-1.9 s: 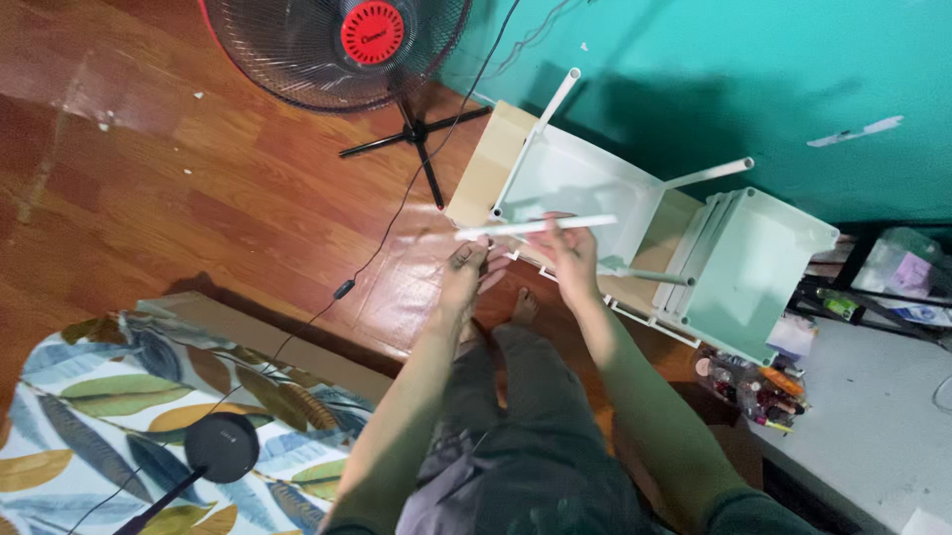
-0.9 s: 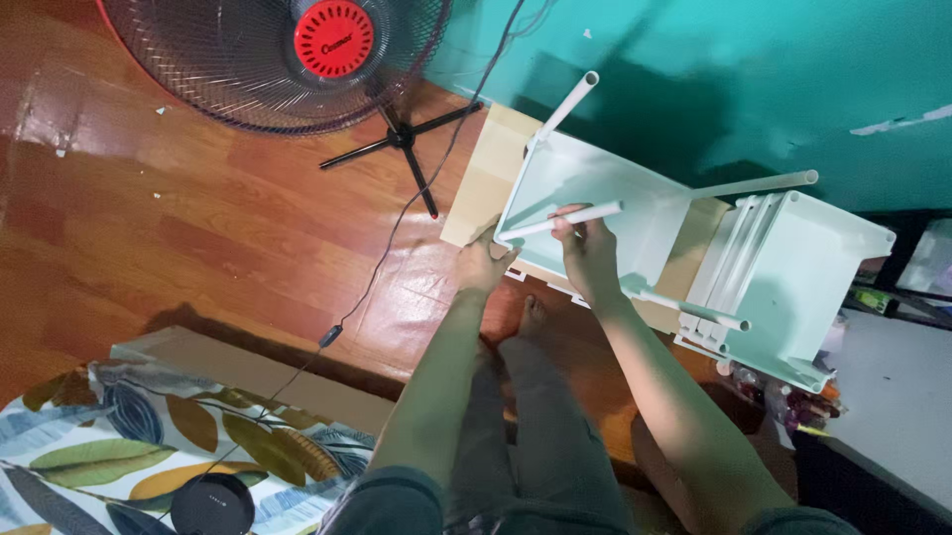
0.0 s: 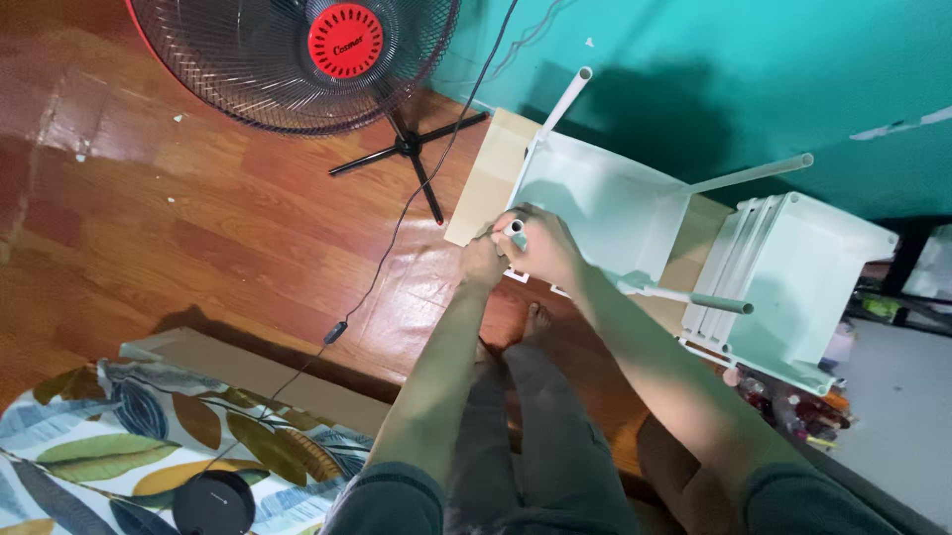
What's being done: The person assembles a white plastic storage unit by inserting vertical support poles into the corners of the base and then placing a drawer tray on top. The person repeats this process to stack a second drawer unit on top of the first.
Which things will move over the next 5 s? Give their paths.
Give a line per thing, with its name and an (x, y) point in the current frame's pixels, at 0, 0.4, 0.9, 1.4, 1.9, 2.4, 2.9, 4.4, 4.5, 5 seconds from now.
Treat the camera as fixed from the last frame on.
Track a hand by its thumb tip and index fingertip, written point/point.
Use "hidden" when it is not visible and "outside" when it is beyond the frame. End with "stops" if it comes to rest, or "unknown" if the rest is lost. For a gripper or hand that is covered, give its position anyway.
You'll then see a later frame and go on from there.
left hand: (510, 257)/(499, 243) (511, 247)/(500, 236) (510, 244)/(502, 234) (515, 239)/(511, 226) (510, 244)/(504, 229) (508, 248)/(502, 235) (512, 246)/(499, 232) stops
right hand: (497, 238)/(500, 231) (489, 191)/(508, 226) (476, 221)/(504, 236) (484, 237)/(492, 244) (485, 228)/(495, 235) (496, 206)/(495, 221) (505, 184)/(509, 223) (478, 247)/(499, 255) (481, 241)/(487, 250) (478, 255)/(481, 250)

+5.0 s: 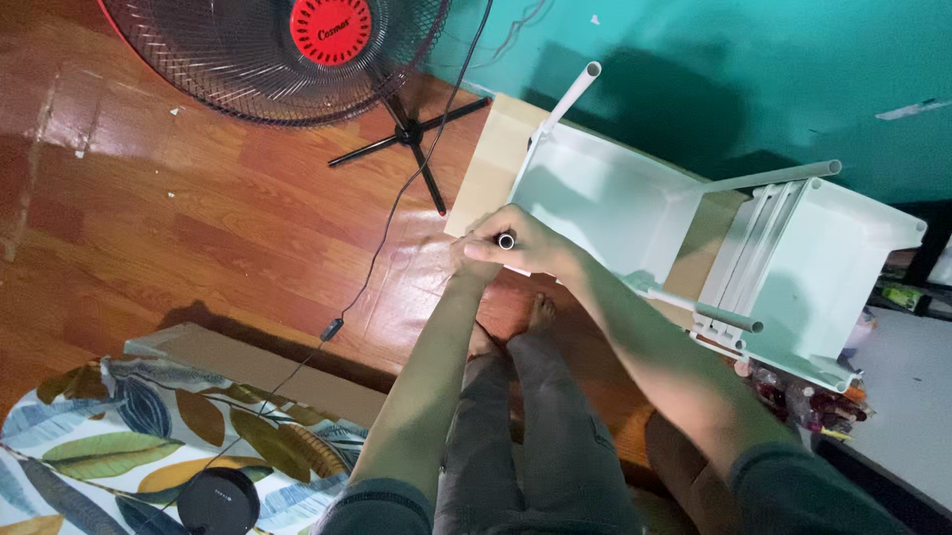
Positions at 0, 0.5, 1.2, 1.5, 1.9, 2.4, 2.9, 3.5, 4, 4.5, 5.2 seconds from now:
white plastic support pole: (506, 241) (502, 236) (517, 224) stops
white plastic drawer tray: (833, 282) (833, 282) (833, 282) (833, 282) (833, 282) (833, 282) (848, 300) (834, 292) (928, 332) outside outside
left hand: (509, 235)/(505, 223) (509, 246)/(497, 225) (516, 248)/(500, 204) (515, 261)/(501, 243) (525, 279)/(528, 286) (730, 342)/(720, 352) (761, 325)/(744, 316) (774, 331)/(765, 322) (838, 357)/(826, 342) outside (813, 356)/(807, 275)
right hand: (472, 255)/(475, 250) (469, 233)/(480, 241) (488, 231)/(533, 184) (541, 265)/(565, 230) (622, 295)/(613, 292) (813, 354)/(792, 357) (882, 375)/(875, 366) (829, 373)/(839, 361) outside outside outside

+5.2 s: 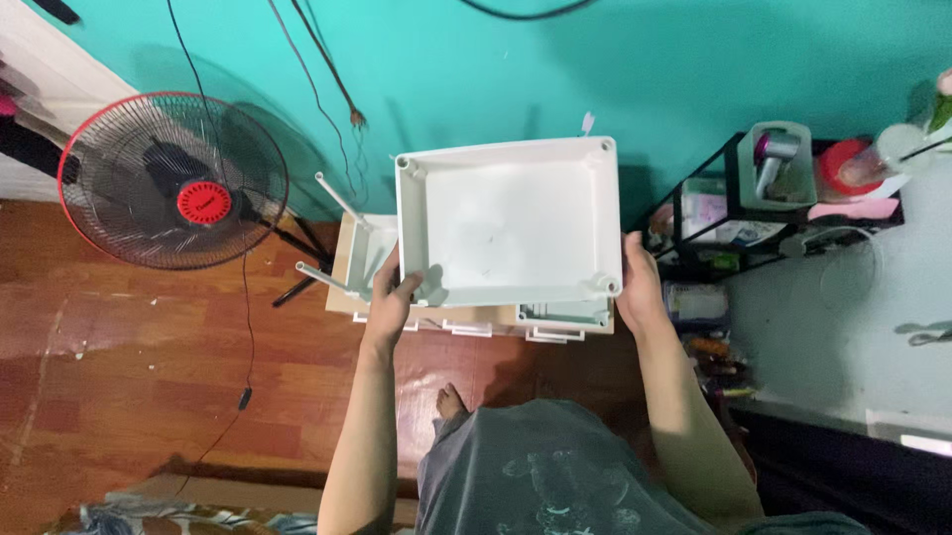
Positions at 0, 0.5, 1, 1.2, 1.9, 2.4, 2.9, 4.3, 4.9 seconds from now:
white plastic drawer tray: (509, 223) (514, 241) (503, 234) (498, 233) (491, 233) (515, 231) (522, 228) (441, 207) (365, 208)
left hand: (418, 276)/(410, 238) (407, 257)/(417, 239) (397, 250)/(408, 236) (393, 250)/(408, 241) (387, 248)/(406, 252) (412, 246)/(423, 244) (419, 252)/(424, 240) (334, 253)/(347, 241) (263, 248)/(266, 232)
right hand: (628, 236)/(600, 232) (612, 253)/(590, 249) (601, 246)/(580, 244) (597, 246)/(576, 240) (591, 245)/(573, 240) (617, 235)/(590, 237) (626, 235)/(599, 229) (525, 222)/(526, 218) (418, 235)/(424, 220)

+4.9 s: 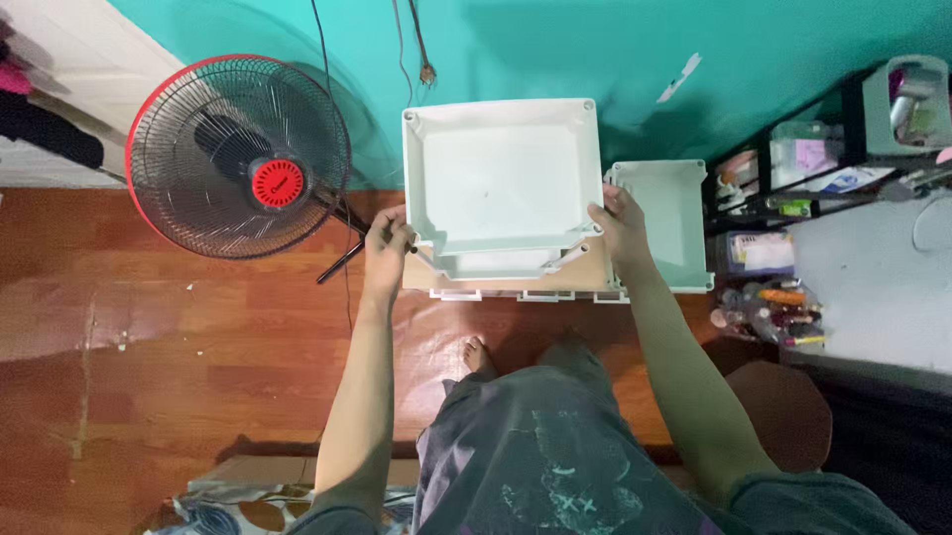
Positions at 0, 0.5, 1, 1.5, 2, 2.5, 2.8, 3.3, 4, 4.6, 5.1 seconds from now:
white plastic drawer tray: (503, 175) (509, 185) (505, 188) (506, 189) (500, 185) (506, 182) (509, 185) (512, 185) (508, 191) (512, 192) (525, 204)
left hand: (410, 226)/(409, 208) (411, 228)/(415, 211) (412, 230)/(413, 214) (412, 231)/(411, 211) (552, 242)/(556, 216) (589, 245)/(590, 233) (589, 249)/(587, 239) (593, 250)/(592, 240) (589, 219)/(584, 221) (618, 189)/(602, 164) (640, 181)/(623, 139)
right hand: (592, 205)/(592, 187) (604, 216)/(603, 201) (595, 219)/(594, 205) (596, 219)/(592, 225) (609, 223)/(599, 238) (580, 250)/(588, 249) (585, 253)/(591, 245) (590, 253)/(593, 242) (597, 249)/(596, 242) (614, 215)/(606, 206) (617, 183)/(610, 157)

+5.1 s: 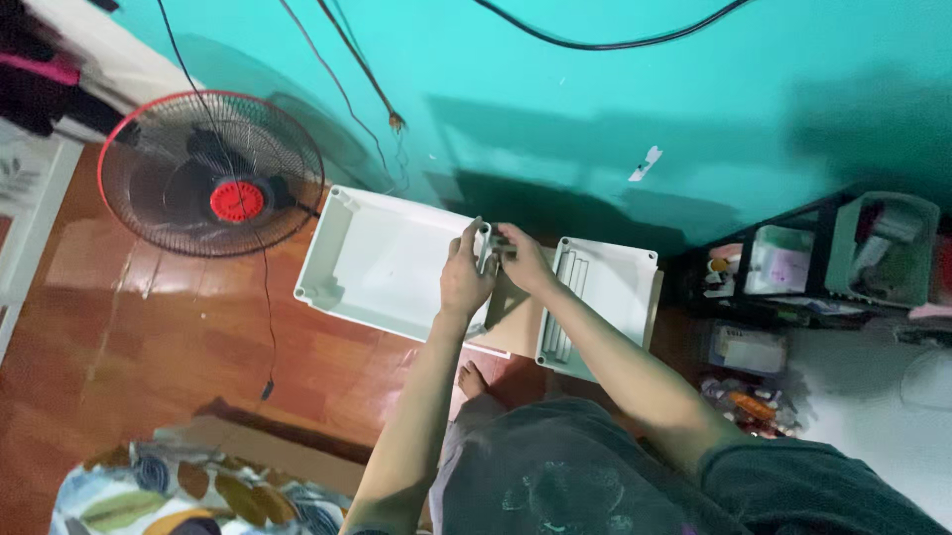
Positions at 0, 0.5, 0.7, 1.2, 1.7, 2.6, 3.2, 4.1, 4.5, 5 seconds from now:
white plastic drawer tray: (393, 263) (398, 263) (397, 264) (398, 267) (362, 270) (317, 250) (314, 247) (329, 255) (354, 260) (356, 259)
left hand: (494, 259)/(478, 218) (486, 258)/(483, 221) (486, 256)/(482, 219) (488, 260)/(483, 221) (396, 278)/(391, 259) (278, 290)/(275, 276) (275, 286)/(275, 277) (297, 220)/(300, 197) (315, 213)/(322, 199) (315, 212)/(323, 204)
right hand: (502, 252)/(496, 226) (493, 242)/(494, 230) (495, 242)/(494, 230) (503, 243)/(493, 227) (410, 275)/(401, 264) (243, 302)/(222, 273) (248, 295)/(224, 270) (272, 205)/(256, 180) (299, 199)/(290, 188) (305, 201)/(296, 191)

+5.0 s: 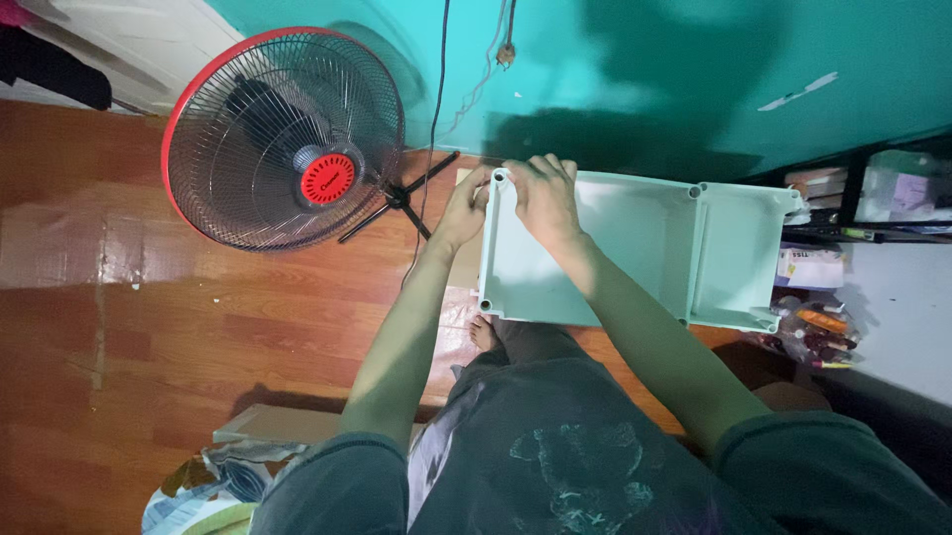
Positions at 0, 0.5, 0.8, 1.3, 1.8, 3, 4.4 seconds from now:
left hand: (490, 188)/(503, 178) (481, 188)/(468, 163) (514, 238)/(486, 200) (498, 254)/(487, 226) (499, 256)/(483, 228) (500, 158)/(501, 163) (486, 253)/(486, 238)
right hand: (516, 180)/(507, 168) (606, 203)/(621, 164) (672, 250)/(717, 214) (669, 263)/(692, 253) (662, 265)/(689, 255) (652, 161)/(655, 185) (680, 273)/(664, 265)

